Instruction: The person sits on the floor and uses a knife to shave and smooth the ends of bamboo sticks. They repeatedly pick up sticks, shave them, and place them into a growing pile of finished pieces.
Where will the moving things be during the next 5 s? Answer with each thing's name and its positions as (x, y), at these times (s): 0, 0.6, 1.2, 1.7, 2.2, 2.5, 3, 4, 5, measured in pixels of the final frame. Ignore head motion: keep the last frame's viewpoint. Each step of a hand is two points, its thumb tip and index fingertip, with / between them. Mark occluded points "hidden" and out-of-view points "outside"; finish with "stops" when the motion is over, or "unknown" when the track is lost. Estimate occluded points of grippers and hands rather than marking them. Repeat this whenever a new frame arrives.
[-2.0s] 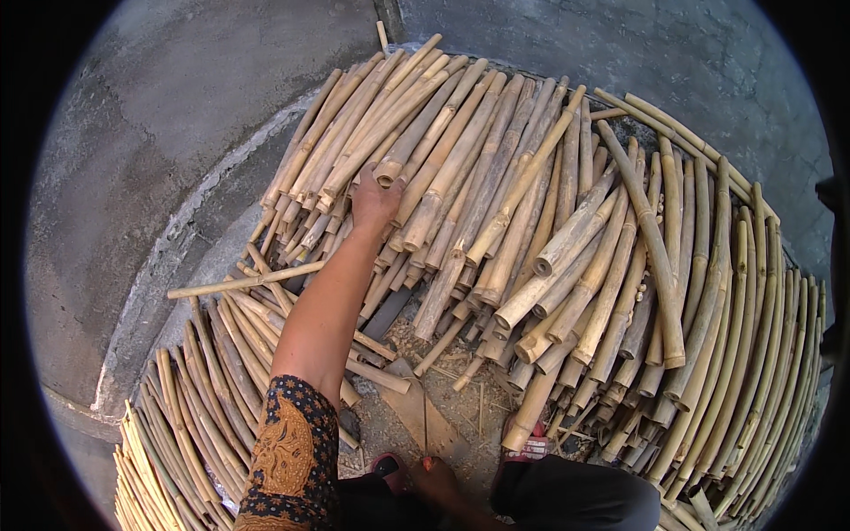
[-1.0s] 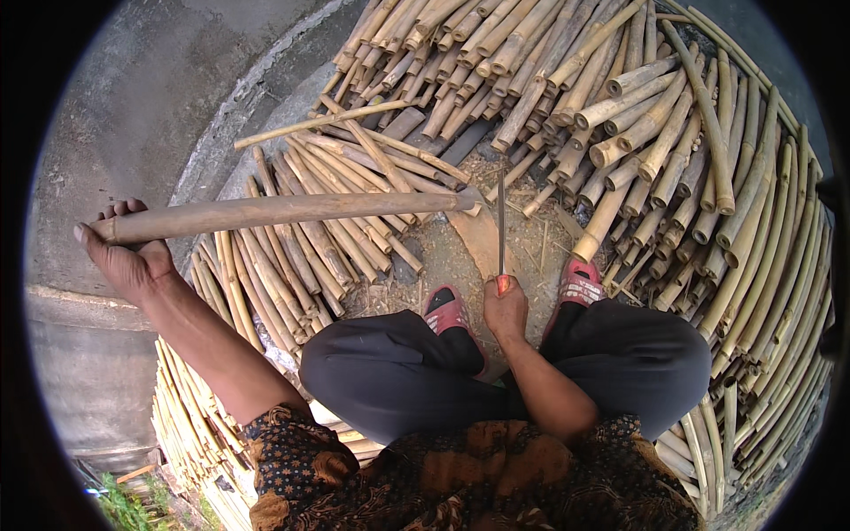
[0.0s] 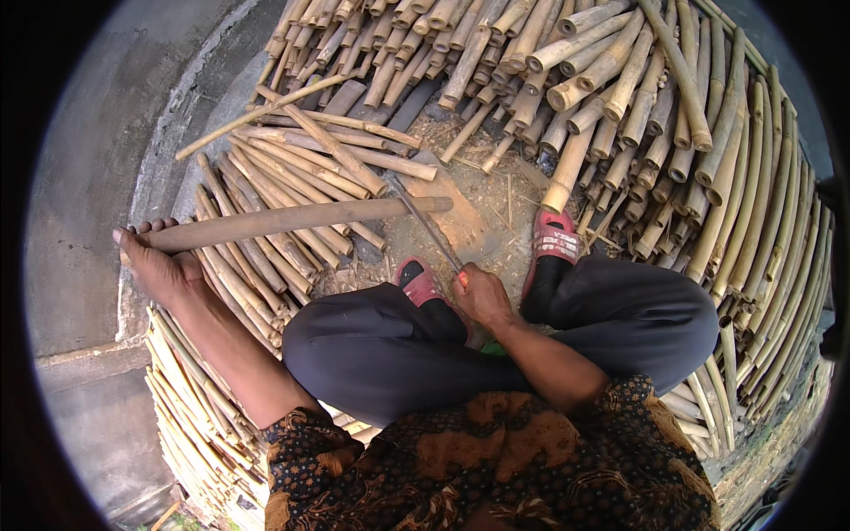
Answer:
long knife with orange-red handle: (430, 231) (441, 232) (457, 234) (427, 228) (460, 231) (462, 228) (415, 235) (471, 225) (478, 213)
gray-brown bamboo stick: (297, 218) (294, 213) (289, 217) (274, 221) (291, 221) (294, 217) (292, 219) (278, 157) (403, 476)
left hand: (121, 231)/(140, 224) (118, 246)/(141, 228) (120, 245)/(137, 234) (118, 248)/(136, 235) (121, 258)/(139, 244) (117, 250)/(137, 235) (120, 238)/(141, 228) (341, 171)/(319, 154) (367, 485)/(371, 495)
right hand: (461, 282)/(467, 279) (465, 281)/(473, 279) (465, 278)/(473, 277) (456, 282)/(464, 279) (471, 273)/(479, 271) (465, 274)/(474, 272) (451, 286)/(457, 281) (484, 267)/(490, 271) (490, 257)/(499, 262)

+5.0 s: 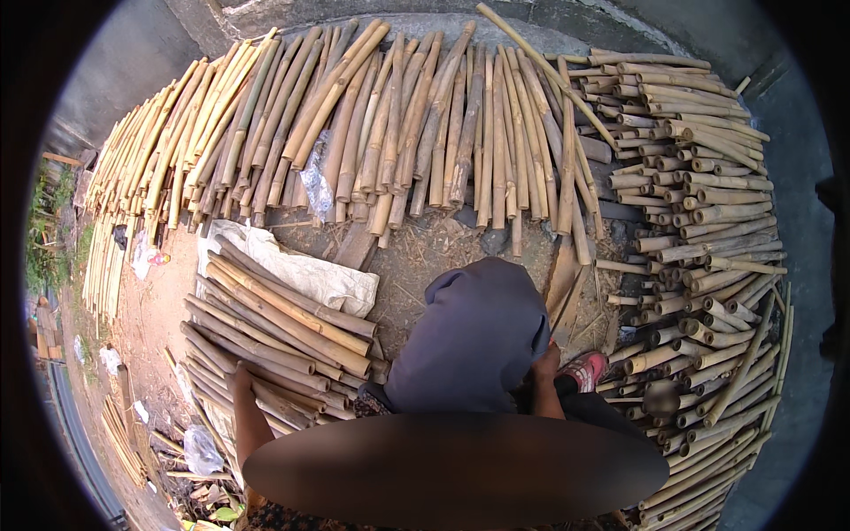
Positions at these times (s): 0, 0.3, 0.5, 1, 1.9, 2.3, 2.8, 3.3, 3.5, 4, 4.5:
long knife with orange-red handle: (563, 308) (565, 308) (557, 312) (551, 311) (543, 305) (538, 304) (557, 299) (586, 270) (561, 267) (563, 291) (553, 268)
gray-brown bamboo stick: (272, 385) (265, 366) hidden hidden hidden hidden hidden hidden hidden hidden hidden
pale tan bamboo stick: hidden hidden hidden hidden (743, 160) (725, 155) (703, 88) (651, 233) (642, 242) (638, 250) (638, 258)
left hand: (240, 360)/(229, 367) (243, 356)/(226, 361) (237, 345)/(222, 351) (399, 161)/(426, 152) (705, 139)/(706, 121) (680, 144)/(673, 129) unknown
right hand: (537, 338)/(534, 346) (538, 338)/(535, 345) (534, 342)/(536, 348) (528, 341)/(529, 347) (518, 331)/(516, 341) (512, 330)/(509, 338) (530, 324)/(521, 329) (557, 312)/(556, 315) (540, 309)/(538, 311) (541, 317)/(536, 326) (539, 314)/(535, 314)

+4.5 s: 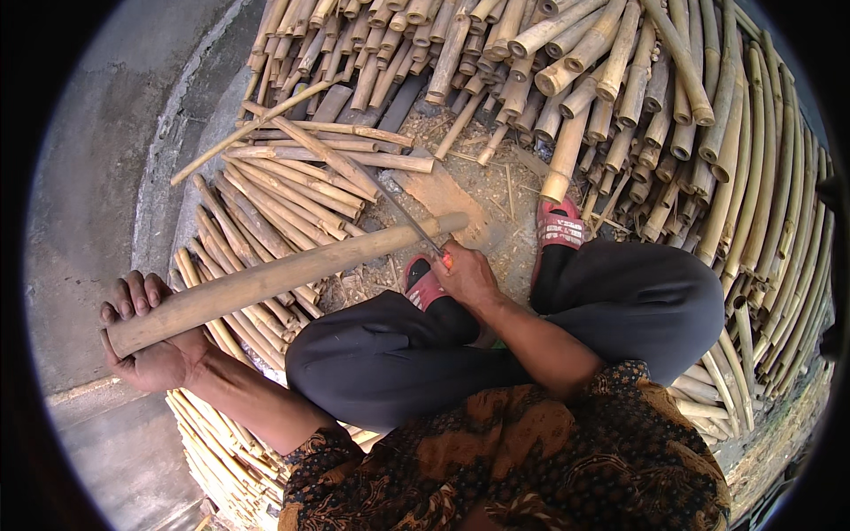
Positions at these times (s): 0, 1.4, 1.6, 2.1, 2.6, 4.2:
long knife with orange-red handle: (410, 220) (441, 214) (415, 215) (449, 212) (404, 215) (422, 206)
pale tan bamboo stick: (284, 275) (300, 279) (299, 277) (298, 272) (301, 260) (308, 268)
left hand: (106, 334)/(113, 312) (96, 333)/(113, 340) (97, 357)/(114, 337) (94, 340)/(111, 320) (96, 332)/(115, 318) (97, 323)/(116, 329)
right hand: (447, 259)/(451, 258) (463, 257)/(471, 257) (453, 263)/(459, 260) (460, 259)/(468, 257) (448, 259)/(456, 256) (454, 255)/(460, 254)

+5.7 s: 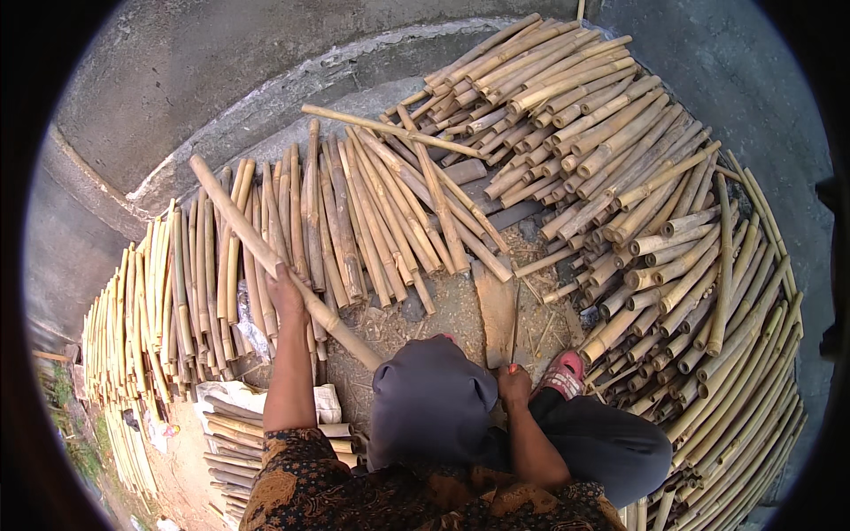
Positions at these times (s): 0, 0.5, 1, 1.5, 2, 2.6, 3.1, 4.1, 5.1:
long knife with orange-red handle: (514, 329) (517, 325) (516, 326) (510, 332) (507, 335) (507, 330) (512, 323) (514, 324) (498, 247)
yellowish bamboo stick with a node: hidden hidden hidden (571, 80) (571, 80) (539, 110) (471, 195) (428, 160) (479, 272)
left hand: (280, 260)/(285, 264) (250, 471)/(247, 482) (292, 461)/(283, 467) (219, 362)/(212, 359) (495, 118)/(482, 113) (444, 146)/(463, 167) (390, 281)/(404, 296) (459, 263)/(444, 226) (322, 132)/(343, 117)
right hand: (504, 368)/(506, 374) (503, 365)/(507, 369) (502, 366)/(507, 370) (492, 367)/(491, 373) (486, 369)/(486, 378) (483, 364)/(481, 373) (491, 356)/(489, 363) (499, 360)/(497, 367) (487, 328)/(491, 328)

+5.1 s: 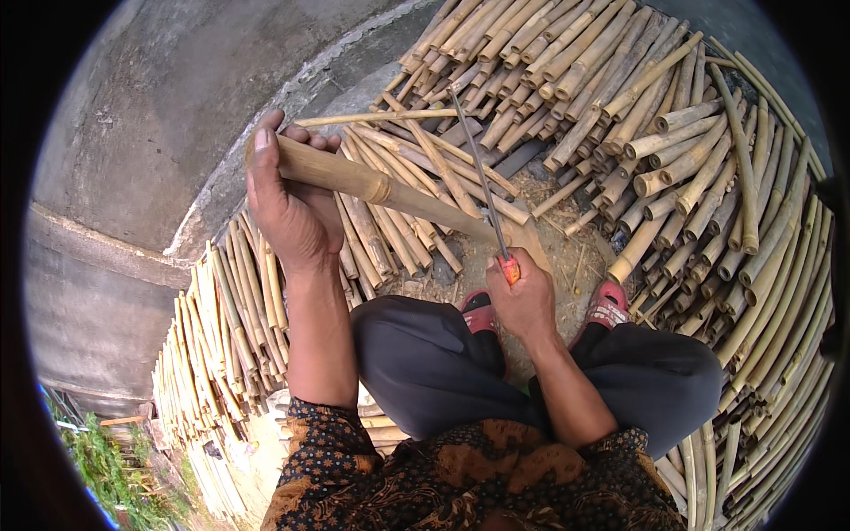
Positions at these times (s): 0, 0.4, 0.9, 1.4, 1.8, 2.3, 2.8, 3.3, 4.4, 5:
long knife with orange-red handle: (483, 186) (430, 179) (360, 198) (481, 241) (384, 206) (459, 217) (397, 196) (452, 212) (473, 210) (427, 199)
yellowish bamboo stick with a node: (388, 191) (399, 281) (397, 323) (412, 320) (412, 276) (424, 309) (449, 330) (464, 324) (448, 312) (451, 295)
left hand: (262, 137)/(282, 121) (243, 244)/(277, 229) (266, 262)/(299, 265) (254, 255)/(297, 247) (227, 263)/(279, 231) (215, 280)/(299, 270) (213, 309)/(298, 268) (220, 291)/(308, 256) (223, 275)/(298, 272) (219, 266)/(306, 242)
right hand: (492, 266)/(500, 267) (460, 305)/(474, 293) (440, 327)/(458, 308) (483, 289)/(494, 290) (434, 317)/(455, 310) (461, 298)/(474, 298) (453, 324)/(467, 318) (469, 301)/(483, 303) (488, 295)/(502, 299) (473, 314)/(489, 303)

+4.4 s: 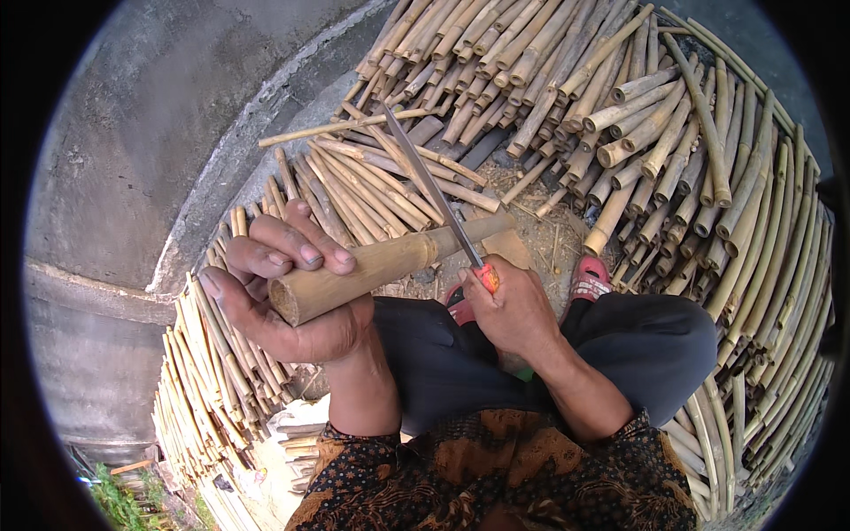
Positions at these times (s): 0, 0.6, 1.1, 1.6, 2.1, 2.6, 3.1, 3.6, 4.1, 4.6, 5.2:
long knife with orange-red handle: (440, 199) (392, 193) (467, 202) (450, 201) (432, 218) (510, 259) (510, 256) hidden hidden hidden hidden
yellowish bamboo stick with a node: (404, 255) (401, 252) (406, 241) (412, 253) (382, 264) (375, 170) (297, 251) (376, 446) (375, 454) (367, 454) (365, 446)
left hand: (203, 285)/(273, 270) (198, 278)/(278, 241) (194, 246)/(272, 224) (203, 254)/(282, 246) (170, 287)/(252, 259) (420, 173)/(412, 154) (297, 292)/(288, 273) (388, 454)/(373, 437) (382, 453)/(373, 448) (355, 455)/(342, 468) (370, 495)/(369, 513)
right hand: (465, 281)/(480, 283) (453, 299)/(467, 287) (477, 269)/(492, 269) (471, 275)/(489, 283) (457, 295)/(470, 296) (510, 297)/(518, 303) (511, 299)/(520, 302) (530, 304)/(536, 307) stops

